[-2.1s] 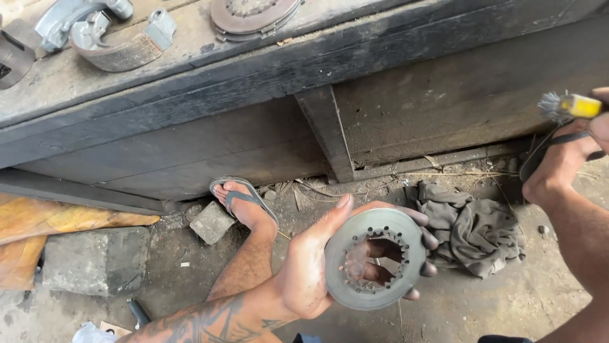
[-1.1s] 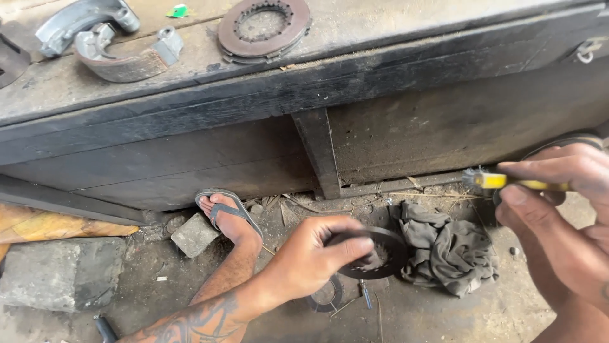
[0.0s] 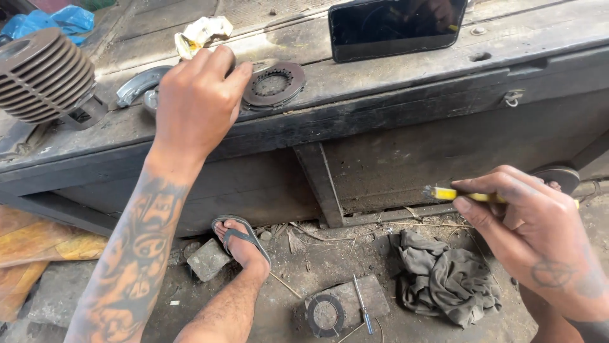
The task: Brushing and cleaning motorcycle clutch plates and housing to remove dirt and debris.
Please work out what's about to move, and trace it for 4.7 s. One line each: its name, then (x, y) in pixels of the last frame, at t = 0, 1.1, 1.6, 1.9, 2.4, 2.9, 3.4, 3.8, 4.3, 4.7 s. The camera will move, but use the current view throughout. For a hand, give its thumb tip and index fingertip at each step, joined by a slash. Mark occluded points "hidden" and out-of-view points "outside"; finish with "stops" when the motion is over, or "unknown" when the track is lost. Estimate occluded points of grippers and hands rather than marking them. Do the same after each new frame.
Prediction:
dark tabbed clutch friction plate: (325, 315) (325, 315) (325, 315) (327, 316) (320, 303) (304, 285) (319, 273) (346, 251) (358, 264) (355, 249)
yellow wire brush: (473, 196) (535, 209) (505, 218) (481, 224) (431, 239) (444, 242) (365, 276) (402, 252) (411, 250) (427, 207)
left hand: (238, 67)/(238, 77) (338, 321)/(335, 292) outside/(327, 295) outside/(323, 295) outside/(315, 259) (312, 331)/(303, 247) (329, 320)/(325, 239) (307, 240)/(334, 236) (326, 218)/(396, 248) (326, 206)/(383, 237)
right hand: (458, 203)/(460, 193) (540, 194)/(531, 182) unknown

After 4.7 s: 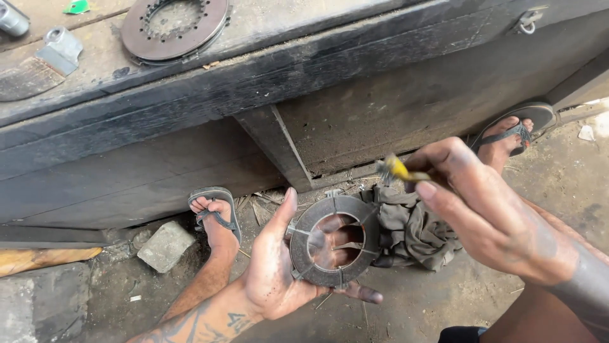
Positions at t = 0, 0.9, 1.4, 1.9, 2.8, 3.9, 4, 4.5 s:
dark tabbed clutch friction plate: (335, 241) (327, 260) (327, 260) (324, 257) (301, 237) (320, 260) (317, 260) (281, 242)
yellow wire brush: (417, 177) (415, 170) (423, 178) (413, 196) (405, 213) (409, 224) (407, 225) (473, 205)
left hand: (292, 189)/(366, 219) (309, 215)/(364, 238) (310, 215)/(363, 230) (300, 221)/(354, 222) (267, 207)/(331, 200) (297, 220)/(361, 228) (292, 221)/(358, 230) (244, 208)/(313, 207)
right hand: (428, 184)/(408, 164) (373, 193)/(359, 210) (393, 196)/(368, 210) (368, 218)/(366, 201) (361, 220)/(360, 203) (363, 234)/(354, 219) (363, 236)/(355, 225) (404, 216)/(407, 209)

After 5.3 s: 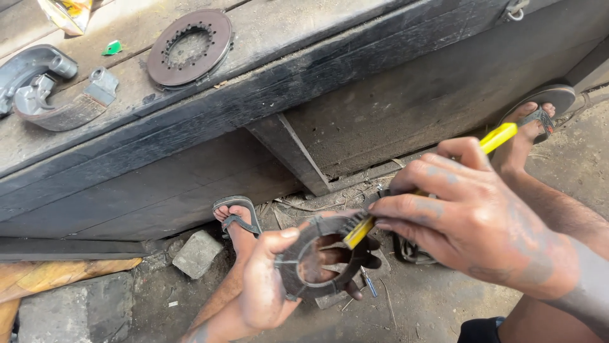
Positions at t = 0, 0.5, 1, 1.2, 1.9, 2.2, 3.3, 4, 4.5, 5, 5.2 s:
dark tabbed clutch friction plate: (322, 257) (335, 270) (332, 268) (331, 268) (335, 277) (336, 279) (327, 258) (315, 247) (326, 252) (306, 250) (323, 254)
yellow wire brush: (428, 186) (409, 186) (403, 195) (410, 196) (418, 207) (425, 163) (425, 190) (431, 167) (380, 202) (405, 174) (372, 206)
left hand: (300, 230)/(361, 215) (318, 227)/(371, 245) (316, 225)/(366, 242) (316, 226)/(369, 244) (322, 238)/(372, 257) (318, 238)/(382, 256) (305, 215)/(362, 232) (295, 220)/(350, 223) (309, 218)/(354, 223) (282, 225)/(335, 217) (299, 223)/(339, 214)
right hand: (379, 224)/(372, 210) (357, 209)/(354, 215) (357, 230)/(356, 220) (358, 228)/(361, 218) (362, 231)/(365, 223) (412, 168)/(416, 161) (385, 203)/(389, 189) (379, 179)/(390, 174) (338, 223)/(343, 212) (369, 192)/(374, 179) (335, 228)/(339, 219)

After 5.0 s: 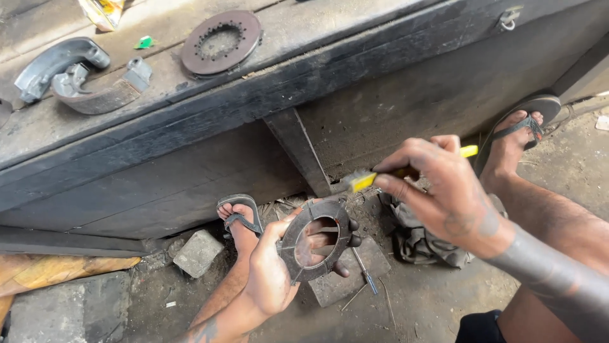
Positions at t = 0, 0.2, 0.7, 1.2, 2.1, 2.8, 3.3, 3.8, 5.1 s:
dark tabbed clutch friction plate: (316, 240) (331, 246) (326, 243) (321, 245) (316, 242) (298, 232) (296, 231) (301, 224) (319, 236)
yellow wire brush: (411, 169) (383, 195) (416, 173) (435, 156) (424, 173) (434, 145) (421, 175) (384, 196) (426, 197)
left hand: (294, 215)/(344, 210) (309, 215)/(346, 208) (307, 219)/(351, 210) (302, 221)/(352, 219) (290, 225)/(339, 209) (264, 211)/(326, 193) (236, 204)/(321, 189) (272, 212)/(319, 186) (341, 260)/(345, 243)
right hand: (377, 185)/(382, 173) (347, 216)/(350, 208) (382, 191)/(387, 182) (388, 169)/(397, 162) (390, 188)/(392, 179) (390, 149)/(397, 148) (395, 179)/(401, 169) (355, 208)/(358, 194) (391, 225)/(389, 210)

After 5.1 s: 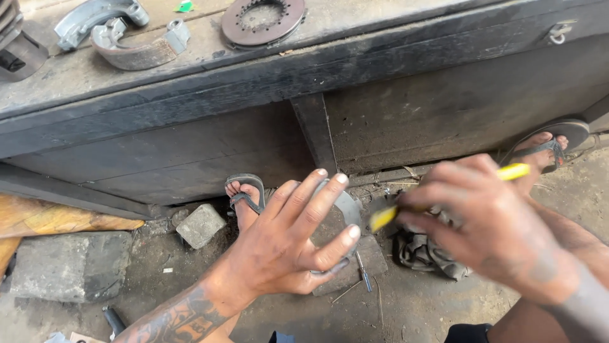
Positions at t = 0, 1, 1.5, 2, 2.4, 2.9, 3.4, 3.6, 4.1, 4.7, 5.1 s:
dark tabbed clutch friction plate: (328, 222) (267, 236) (238, 244) (272, 236) (331, 306) (416, 264) (437, 277) (438, 262) (438, 253) (449, 257) (444, 260)
yellow wire brush: (447, 195) (361, 256) (347, 264) stops
grey-green rag: (430, 252) (430, 252) (430, 252) (436, 236) (491, 232) outside (459, 295) (454, 267) (458, 255) (482, 248) (476, 245)
left hand: (346, 248)/(355, 231) (248, 210)/(298, 201) (212, 221)/(266, 202) (241, 193)/(298, 203) (293, 267)/(359, 256) (398, 249)/(420, 239) (431, 264)/(446, 294) (437, 275)/(444, 300) (421, 263)/(443, 273) (438, 269)/(452, 241) (422, 255)/(451, 253)
right hand: (402, 221)/(402, 206) (345, 265)/(326, 246) (343, 270)/(336, 262) (439, 262)/(456, 251) (585, 222)/(579, 232) outside (459, 244)/(461, 239) (469, 221)/(461, 220) (475, 235)/(472, 239) (487, 254)/(489, 243) (486, 257)/(479, 249)

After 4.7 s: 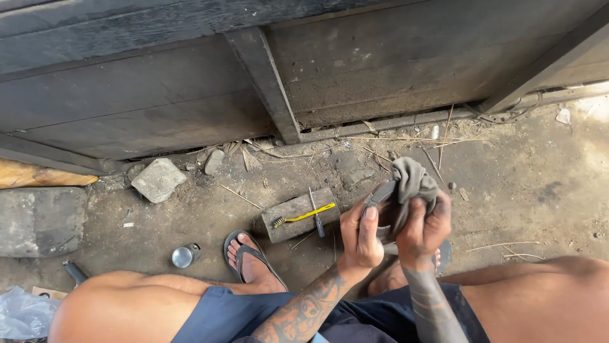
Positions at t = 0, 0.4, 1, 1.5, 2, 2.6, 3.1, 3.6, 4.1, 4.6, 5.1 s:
dark tabbed clutch friction plate: (384, 200) (383, 205) (394, 230) (375, 228) (381, 223) (356, 242) (315, 230) (257, 225) (256, 229) (265, 236) (284, 237)
grey-green rag: (411, 191) (413, 190) (471, 199) (475, 190) (396, 204) (454, 200) (426, 202) (409, 197) stops
blue-handled screwdriver: (316, 212) (316, 212) (316, 212) (316, 212) (316, 212) (316, 212) (316, 212) (316, 212) (324, 204) (353, 189) hidden
left hand: (370, 209)/(386, 185) (360, 200)/(387, 197) (387, 208)/(394, 221) (359, 202)/(358, 221) (379, 211)/(386, 222) (319, 236)/(321, 219) (283, 227)/(290, 246) (243, 225)/(240, 227) (240, 230)/(239, 233) (250, 236)/(249, 237) (270, 235)/(268, 235)
right hand: (419, 197)/(423, 188) (423, 202)/(417, 196) (512, 204)/(503, 185) (506, 194)/(511, 189) (394, 218)/(404, 203) (505, 193)/(525, 191) (465, 186)/(491, 181) (326, 221)/(323, 207) (327, 225)/(331, 211) (352, 203)/(354, 185) (327, 210)/(333, 204)

